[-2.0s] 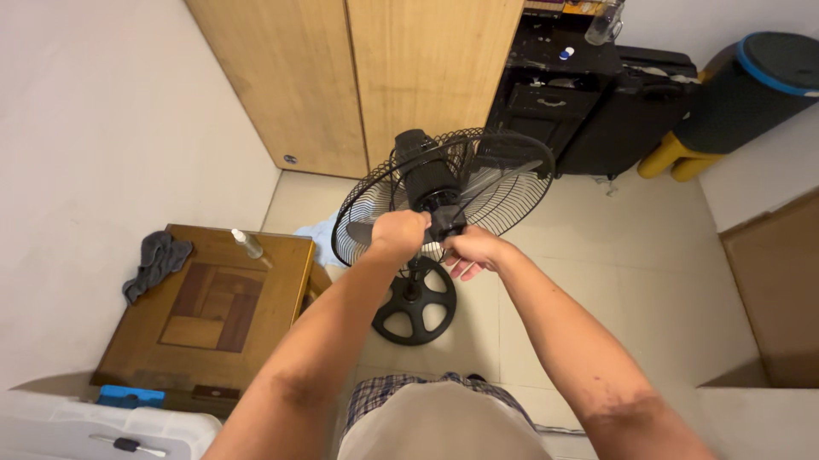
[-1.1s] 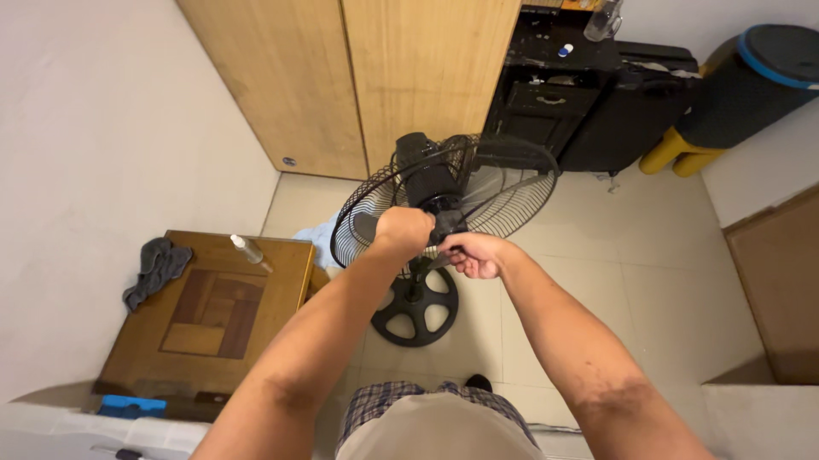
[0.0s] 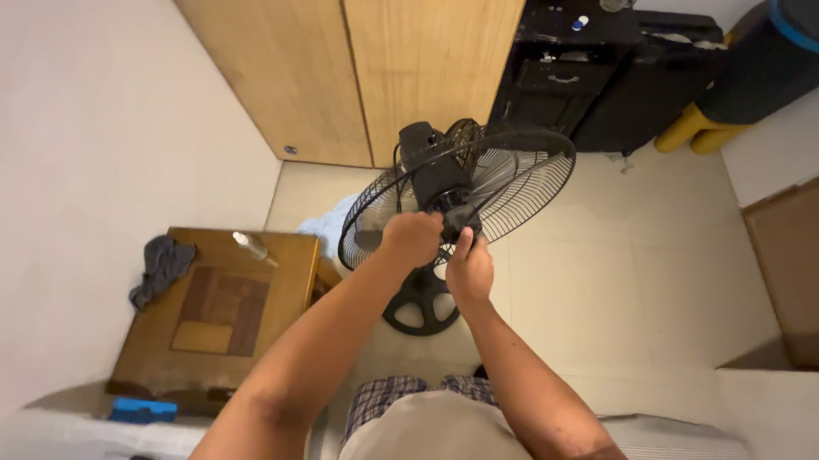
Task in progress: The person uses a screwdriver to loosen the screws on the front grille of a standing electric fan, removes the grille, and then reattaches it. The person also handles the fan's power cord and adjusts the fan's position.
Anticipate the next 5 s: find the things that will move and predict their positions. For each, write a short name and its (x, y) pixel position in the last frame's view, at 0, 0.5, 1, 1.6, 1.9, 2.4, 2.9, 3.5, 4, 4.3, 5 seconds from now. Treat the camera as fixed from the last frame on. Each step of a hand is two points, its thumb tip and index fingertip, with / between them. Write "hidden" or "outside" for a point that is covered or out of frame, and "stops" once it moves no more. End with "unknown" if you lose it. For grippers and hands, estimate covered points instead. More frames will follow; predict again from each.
black standing electric fan: (448, 195) (447, 202) (441, 203) (445, 203) (444, 203) (440, 202) (443, 205) (442, 201) (432, 205) stops
black fan blade cap: (467, 231) (467, 238) (461, 238) (464, 241) (463, 235) (465, 232) (466, 239) (462, 235) (460, 238) (454, 236) (452, 240)
left hand: (433, 235)/(431, 228) (426, 240)/(429, 237) (429, 236)/(427, 237) (432, 238)/(426, 241) (434, 236)/(427, 238) (426, 238)/(426, 238) (431, 239)/(429, 237) (435, 236)/(435, 237) (444, 262)/(435, 252) (406, 243)/(380, 234) (456, 196)/(460, 207)
right hand: (463, 232)/(465, 244) (477, 233)/(459, 245) (474, 234)/(460, 244) (464, 238)/(457, 247) (479, 233)/(456, 237) (479, 233)/(464, 245) (472, 243)/(462, 255) (440, 247)/(467, 254) (443, 254)/(452, 263) (437, 255)/(456, 254) (438, 255)/(443, 263)

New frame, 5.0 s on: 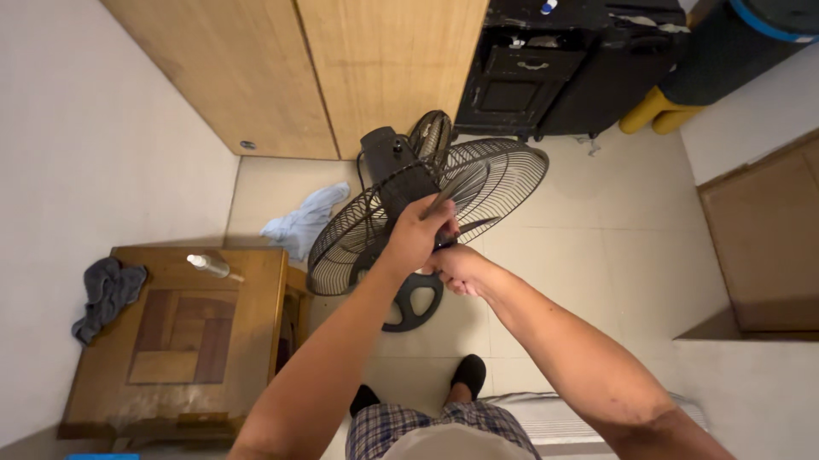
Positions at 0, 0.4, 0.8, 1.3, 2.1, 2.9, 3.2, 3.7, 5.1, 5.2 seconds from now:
black standing electric fan: (418, 204) (417, 205) (425, 199) (429, 205) (431, 193) (417, 190) stops
black fan blade cap: (443, 245) hidden hidden hidden (460, 232) (455, 219) (456, 231) stops
left hand: (450, 205)/(454, 216) (466, 200)/(459, 220) (468, 214)/(447, 220) (467, 218)/(442, 234) (437, 226)/(425, 215) (436, 214)/(423, 240) (439, 214)/(421, 242) (442, 211)/(425, 238) (437, 226)/(424, 246) (436, 226)/(426, 244)
right hand: (428, 261)/(434, 270) (421, 256)/(437, 272) (440, 265)/(436, 276) (468, 247)/(437, 264) (472, 229)/(445, 241) (460, 215)/(452, 237) (477, 234)/(459, 239) (461, 216)/(455, 238) (436, 231)/(454, 250) (436, 228)/(460, 244)

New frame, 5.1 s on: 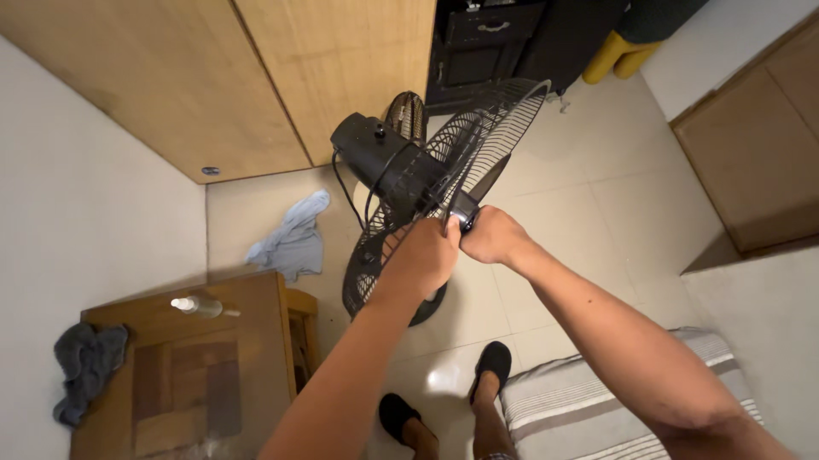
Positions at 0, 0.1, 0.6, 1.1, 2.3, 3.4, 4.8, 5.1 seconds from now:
black standing electric fan: (427, 192) (426, 188) (430, 175) (431, 174) (426, 185) (432, 171) (431, 166) (425, 175)
black fan blade cap: (471, 220) (471, 215) (477, 208) (475, 201) (470, 212) (476, 199) hidden hidden
left hand: (456, 220)/(443, 246) (455, 220)/(445, 243) (453, 203)/(433, 208) (454, 200)/(442, 234) (460, 239)/(440, 230) (474, 180)/(460, 189) (477, 173)/(460, 196) (489, 180)/(467, 189)
right hand: (449, 226)/(471, 243) (449, 222)/(477, 234) (498, 196)/(481, 227) (490, 187)/(464, 211) (481, 196)/(463, 221) (486, 184)/(461, 215) (481, 178)/(469, 211) (492, 187)/(469, 207)

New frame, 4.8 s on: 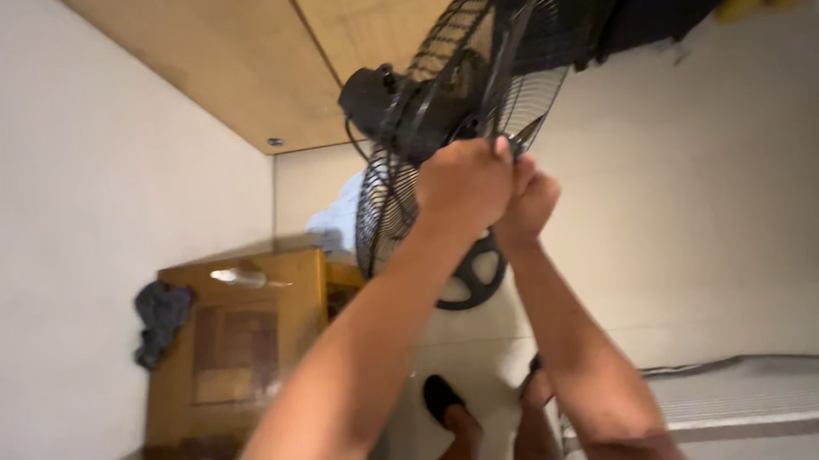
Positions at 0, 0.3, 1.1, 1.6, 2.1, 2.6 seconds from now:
left hand: (502, 141)/(484, 169) (518, 151)/(493, 161) (496, 184)/(463, 199) (457, 192)/(453, 204) (503, 271)/(492, 284) (469, 212)/(449, 212)
right hand: (512, 148)/(498, 188) (527, 159)/(499, 183) (555, 173)/(516, 195) (529, 178)/(519, 176) (502, 184)/(513, 172) (501, 171)/(506, 182)

